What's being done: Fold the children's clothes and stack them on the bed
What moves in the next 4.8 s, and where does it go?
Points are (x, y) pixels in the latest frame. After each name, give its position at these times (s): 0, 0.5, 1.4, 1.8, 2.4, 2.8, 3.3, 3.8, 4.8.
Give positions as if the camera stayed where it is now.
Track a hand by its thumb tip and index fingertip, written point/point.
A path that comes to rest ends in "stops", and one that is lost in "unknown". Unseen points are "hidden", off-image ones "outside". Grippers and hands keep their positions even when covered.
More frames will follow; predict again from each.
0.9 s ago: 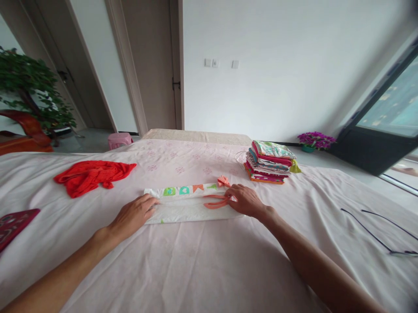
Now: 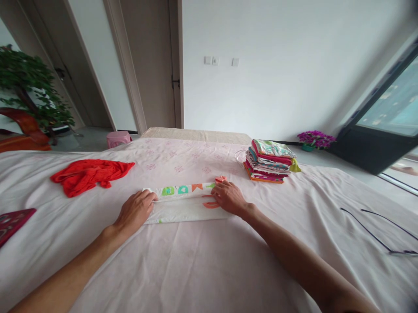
white patterned child's shirt: (187, 203) (188, 204) (195, 206) (198, 207) (198, 207) (194, 206) (192, 205) (186, 205) (186, 205)
left hand: (150, 202)/(157, 202) (159, 197)/(161, 200) (191, 204)/(195, 202) (192, 204)/(194, 202) (192, 203)/(195, 203) (187, 196)/(188, 191) (179, 203)/(180, 190) (148, 196)/(144, 186) (151, 200)/(147, 201)
right hand: (217, 195)/(214, 195) (225, 188)/(218, 187) (230, 187)/(228, 185) (236, 190)/(234, 185) (227, 196)/(221, 193) (217, 195)/(210, 187) (211, 202)/(212, 188) stops

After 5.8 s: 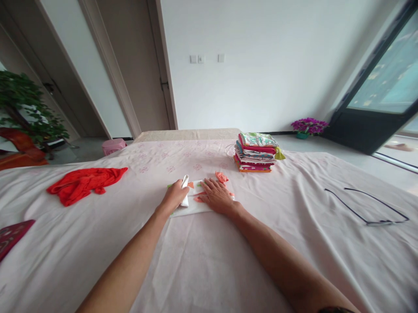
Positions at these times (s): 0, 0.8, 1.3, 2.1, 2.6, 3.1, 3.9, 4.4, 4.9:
white patterned child's shirt: (193, 198) (199, 198) (197, 196) (170, 202) (186, 204) (197, 198) (193, 204) (195, 199) (194, 194)
left hand: (187, 188)/(187, 188) (199, 202)/(198, 188) (175, 192)/(171, 188) (157, 190)/(157, 188) (186, 182)/(183, 179) unknown
right hand: (199, 196)/(201, 183) (202, 196)/(199, 183) (225, 169)/(221, 167) (177, 197)/(176, 193) (182, 192)/(183, 192) (198, 179)/(197, 185) (193, 193)/(191, 180) (210, 187)/(205, 182) (214, 201)/(213, 201)

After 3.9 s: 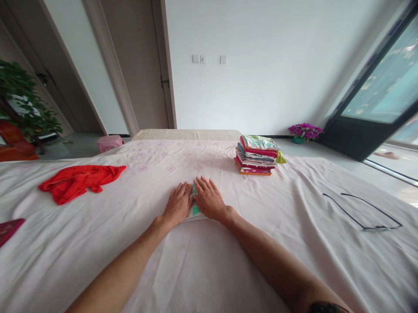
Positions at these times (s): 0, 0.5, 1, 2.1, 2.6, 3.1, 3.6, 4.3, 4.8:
white patterned child's shirt: (195, 206) (197, 201) (196, 196) (196, 200) stops
left hand: (192, 196)/(193, 186) (193, 204)/(194, 192) (199, 207)/(201, 207) (195, 214)/(194, 196) (182, 201)/(180, 186) (188, 208)/(187, 191) (177, 194)/(178, 187) stops
right hand: (195, 195)/(193, 181) (212, 189)/(207, 183) (216, 204)/(214, 203) (199, 207)/(199, 190) (205, 198)/(205, 181) (199, 204)/(198, 189) (213, 190)/(209, 186) (206, 196)/(209, 196) (205, 195)/(204, 189)

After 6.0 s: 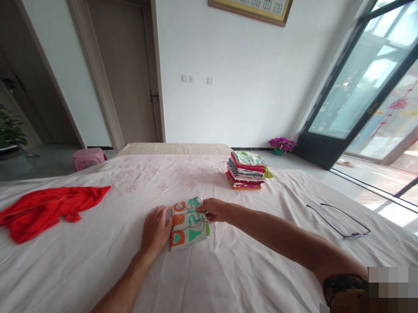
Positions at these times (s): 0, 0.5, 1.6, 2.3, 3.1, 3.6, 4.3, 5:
white patterned child's shirt: (189, 223) (219, 167) hidden (246, 156) (245, 156) (246, 159) (255, 157) (251, 158)
red child's shirt: (48, 210) (48, 210) (48, 210) (48, 210) (48, 210) (48, 210) (48, 210) (96, 205)
right hand: (196, 211)/(196, 208) (225, 161)/(227, 159) unknown

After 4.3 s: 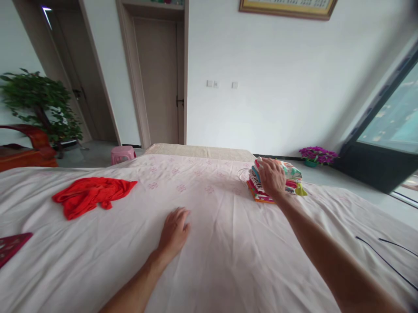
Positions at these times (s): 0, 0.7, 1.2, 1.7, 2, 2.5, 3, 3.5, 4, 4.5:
red child's shirt: (92, 195) (127, 198) (161, 201) (200, 217) (200, 219) (200, 218) (202, 218) (204, 222) (202, 223) (200, 221)
right hand: (259, 169)/(257, 162) (231, 214)/(228, 205) (232, 213)/(228, 205) (234, 215)/(227, 206) (234, 216)/(226, 207) (234, 216)/(227, 208) (233, 216)/(226, 209) (233, 216)/(226, 208) (235, 213)/(226, 208) (213, 230)/(206, 229)

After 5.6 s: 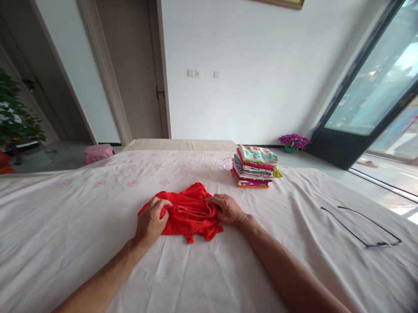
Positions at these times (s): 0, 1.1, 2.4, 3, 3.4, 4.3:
red child's shirt: (186, 215) (191, 210) (178, 181) (177, 175) (169, 159) (175, 249)
left hand: (164, 209)/(170, 206) (157, 191)/(157, 190) (141, 152)/(147, 152) (125, 142)/(124, 138) (67, 105)/(67, 93) (174, 172)/(173, 173)
right hand: (218, 211)/(206, 201) (231, 188)/(229, 183) (229, 155)/(229, 161) (232, 140)/(230, 143) (255, 116)/(249, 120) (189, 169)/(190, 177)

